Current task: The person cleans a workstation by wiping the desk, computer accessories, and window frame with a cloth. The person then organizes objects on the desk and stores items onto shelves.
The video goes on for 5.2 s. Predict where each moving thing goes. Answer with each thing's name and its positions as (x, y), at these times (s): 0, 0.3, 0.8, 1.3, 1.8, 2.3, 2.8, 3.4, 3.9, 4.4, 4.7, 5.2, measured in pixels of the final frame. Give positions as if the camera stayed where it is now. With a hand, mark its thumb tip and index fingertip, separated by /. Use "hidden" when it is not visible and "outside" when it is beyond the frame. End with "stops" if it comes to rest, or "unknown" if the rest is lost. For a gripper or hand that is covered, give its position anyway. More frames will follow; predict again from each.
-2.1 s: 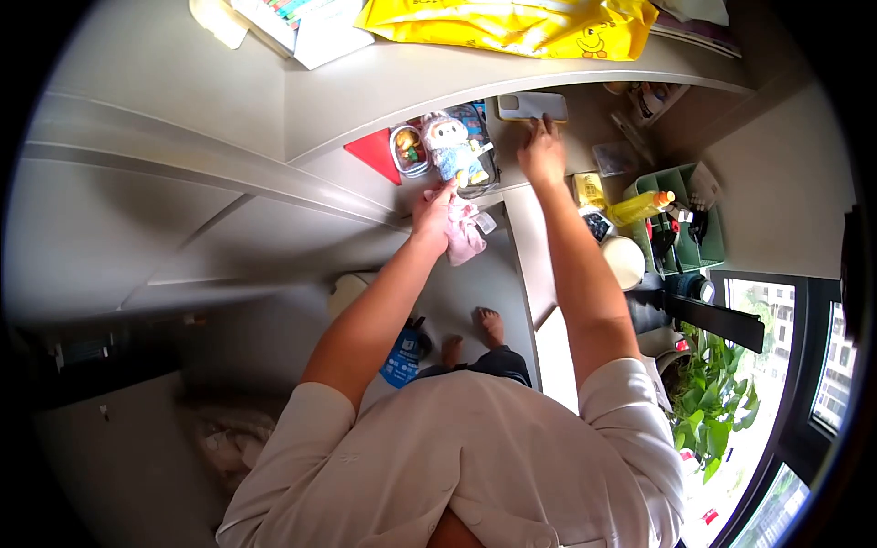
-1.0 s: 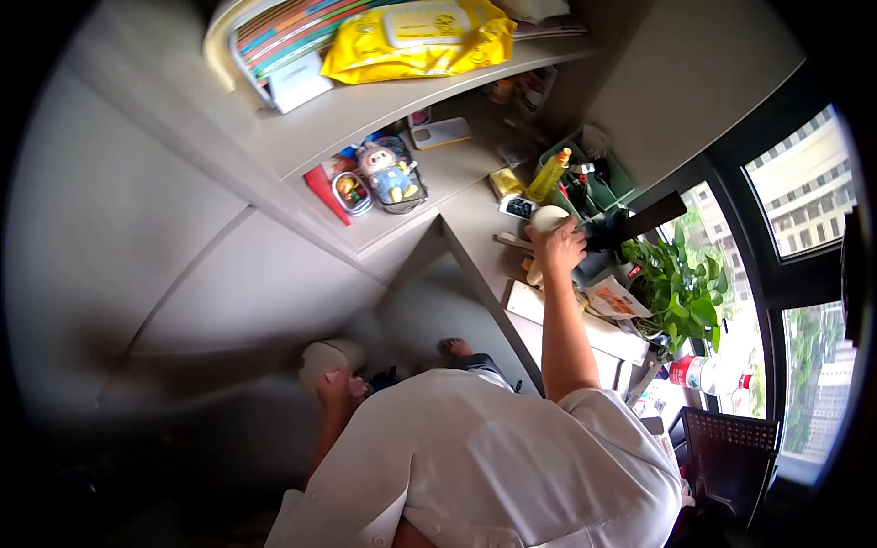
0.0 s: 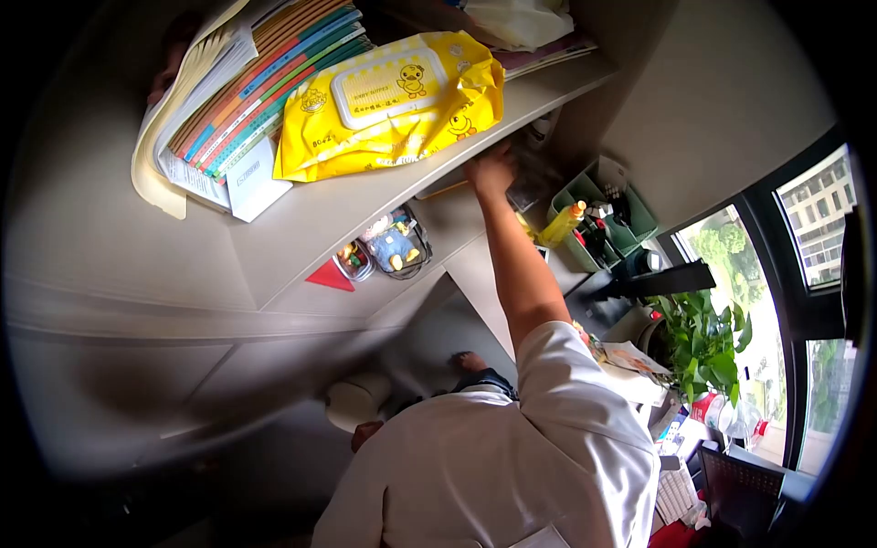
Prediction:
yellow spray bottle: (562, 223) (562, 223) (562, 223) (562, 223) (562, 223) (562, 223) (562, 223) (563, 224) (472, 241) (341, 284) (334, 281) (343, 287)
left hand: (378, 422)/(373, 426) (384, 422)/(380, 426) (391, 423)/(383, 427) (402, 438)/(394, 440) (397, 432)/(392, 436) (400, 429)/(394, 431) (391, 433)/(384, 435) (382, 426)/(376, 432) (381, 439)/(377, 445) (381, 443)/(377, 449) (377, 436)/(373, 437) (394, 330)/(420, 328)
right hand: (456, 153)/(509, 141) (475, 142)/(505, 125) (525, 157)/(533, 149) (539, 157)/(542, 146) (524, 116)/(532, 108) (507, 160)/(515, 158) (510, 166)/(519, 159) (553, 210)/(592, 207) (454, 244)/(471, 220) (326, 297)/(327, 258) (339, 306)/(334, 256) (421, 369)/(423, 337)

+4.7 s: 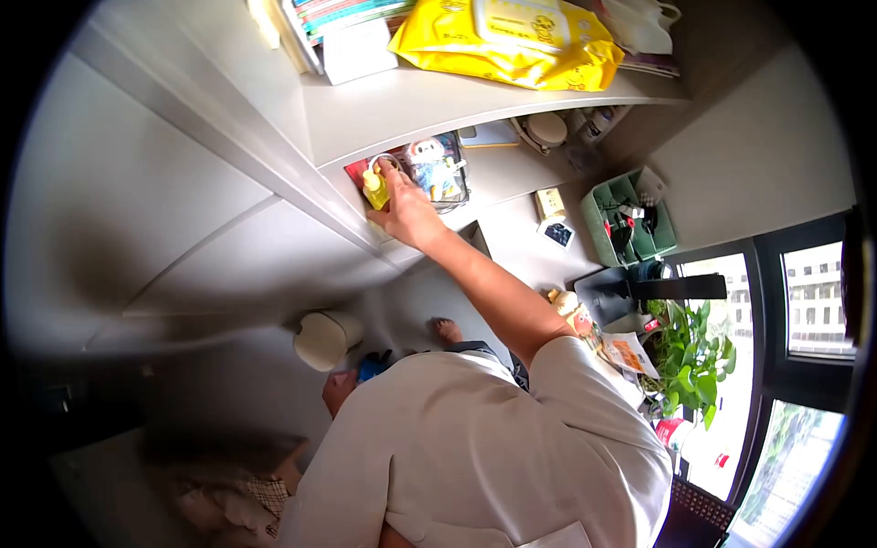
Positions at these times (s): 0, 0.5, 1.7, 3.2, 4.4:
pink cleaning cloth: hidden (445, 282) (549, 215) (560, 199) (480, 330)
small pale yellow box: (550, 204) (550, 204) (524, 264) hidden (482, 156)
small white device with black screen: (558, 233) (558, 233) hidden (529, 163) (529, 167)
left hand: (352, 372)/(346, 373) (424, 252)/(446, 260) (533, 324)/(540, 277) (528, 182)/(527, 151) (564, 318)/(585, 300)
right hand: (373, 213)/(387, 161) (441, 298)/(450, 268) (552, 206)/(554, 198) (549, 218)/(567, 202) (487, 342)/(483, 324)

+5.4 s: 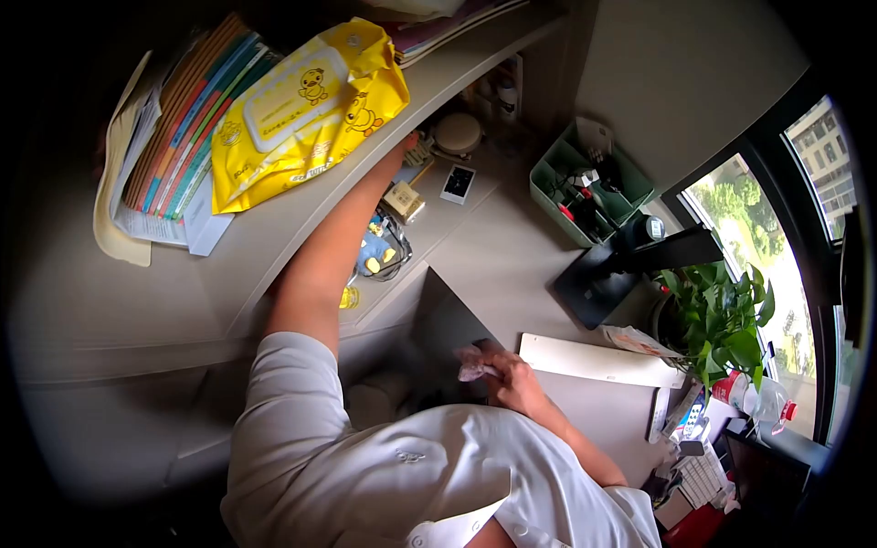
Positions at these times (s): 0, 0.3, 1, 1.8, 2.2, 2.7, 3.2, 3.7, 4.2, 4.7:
pink cleaning cloth: (476, 362) (477, 352) (465, 271) (457, 272) (438, 394) (576, 464) (600, 441) stops
orange-faced plush doll with hat: (418, 151) (419, 154) (403, 137) stops
long white box: (600, 362) (600, 362) (600, 362) (600, 362) (600, 362) (610, 338) (567, 354) (440, 299) (403, 203) (369, 195)
left hand: (401, 130)/(406, 115) (401, 132)/(407, 108) (432, 370)/(433, 365) (393, 415)/(394, 410) (417, 410)/(417, 400) (557, 378)/(581, 349) (508, 399)/(528, 380) (429, 405)/(437, 377) (387, 274)/(385, 249) (381, 178)/(375, 195)
right hand: (489, 380)/(480, 360) (489, 347)/(480, 327) (479, 287)/(480, 256) (461, 284)/(469, 272) (446, 401)/(442, 390) (587, 459)/(592, 448) (619, 433)/(621, 421) (613, 427)/(615, 416) stops

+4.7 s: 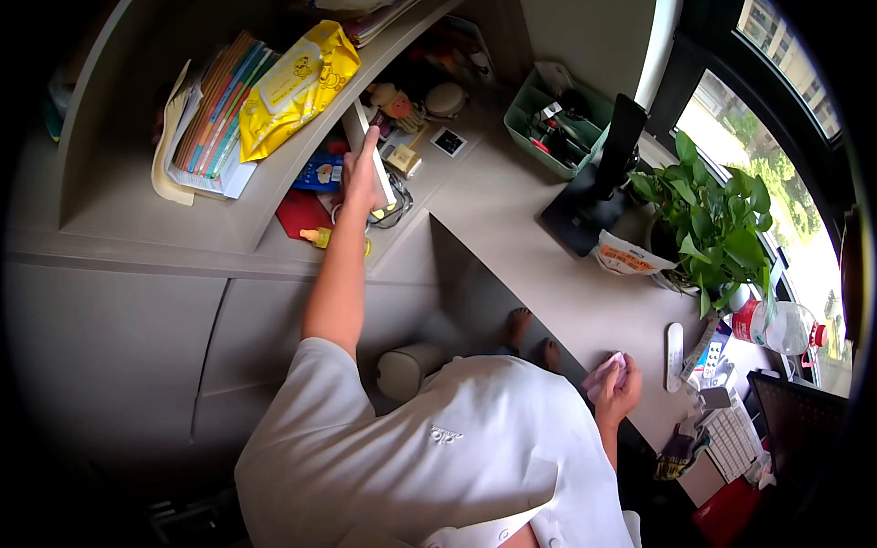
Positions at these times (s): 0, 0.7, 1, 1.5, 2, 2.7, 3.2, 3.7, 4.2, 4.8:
pink cleaning cloth: (604, 375) (605, 372) (604, 372) (605, 369) (523, 272) (604, 329) (604, 330) (602, 331) (600, 330) (597, 316)
black desk lamp: (586, 207) (586, 207) (586, 207) (586, 207) (586, 207) (589, 206) (593, 203) (520, 202) (492, 161) (489, 164)
left hand: (369, 132)/(372, 151) (332, 135)/(321, 134) (337, 128)/(322, 112) (342, 124)/(331, 108) (392, 155)/(385, 150) (567, 242)/(557, 196) (590, 256)/(572, 193) (512, 251)/(498, 191) (494, 202)/(477, 152) (619, 275)/(623, 238)
right hand: (618, 364)/(626, 357) (616, 364)/(624, 357) (616, 362)/(625, 356) (614, 360)/(625, 354) (529, 285)/(529, 256) (587, 347)/(597, 329) (589, 346)/(598, 330) (589, 347)/(597, 331) (588, 345)/(597, 328) (571, 340)/(593, 312)

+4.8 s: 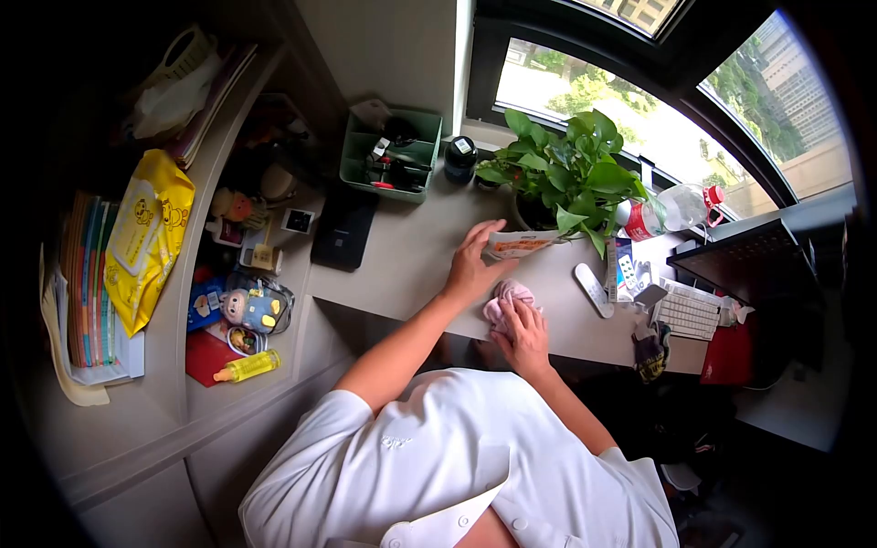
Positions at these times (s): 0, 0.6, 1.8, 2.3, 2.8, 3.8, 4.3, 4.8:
pink cleaning cloth: (508, 303) (463, 216) (409, 255) (474, 297) (478, 294) (402, 311) (464, 329) (525, 358)
white and orange snack pouch: (519, 244) (340, 265) (329, 309) (205, 340) (101, 381) (115, 360) stops
left hand: (509, 260)/(496, 229) (323, 287)/(325, 275) (313, 330)/(313, 317) (205, 379)/(196, 363) (116, 390)/(107, 410) (285, 383)/(261, 381) (467, 298)/(470, 285) (591, 296)/(602, 290)
right hand: (499, 334)/(504, 302) (456, 226)/(465, 204) (415, 267)/(405, 251) (482, 307)/(475, 292) (482, 307)/(481, 285) (416, 326)/(402, 311) (473, 352)/(465, 335) (528, 382)/(530, 366)

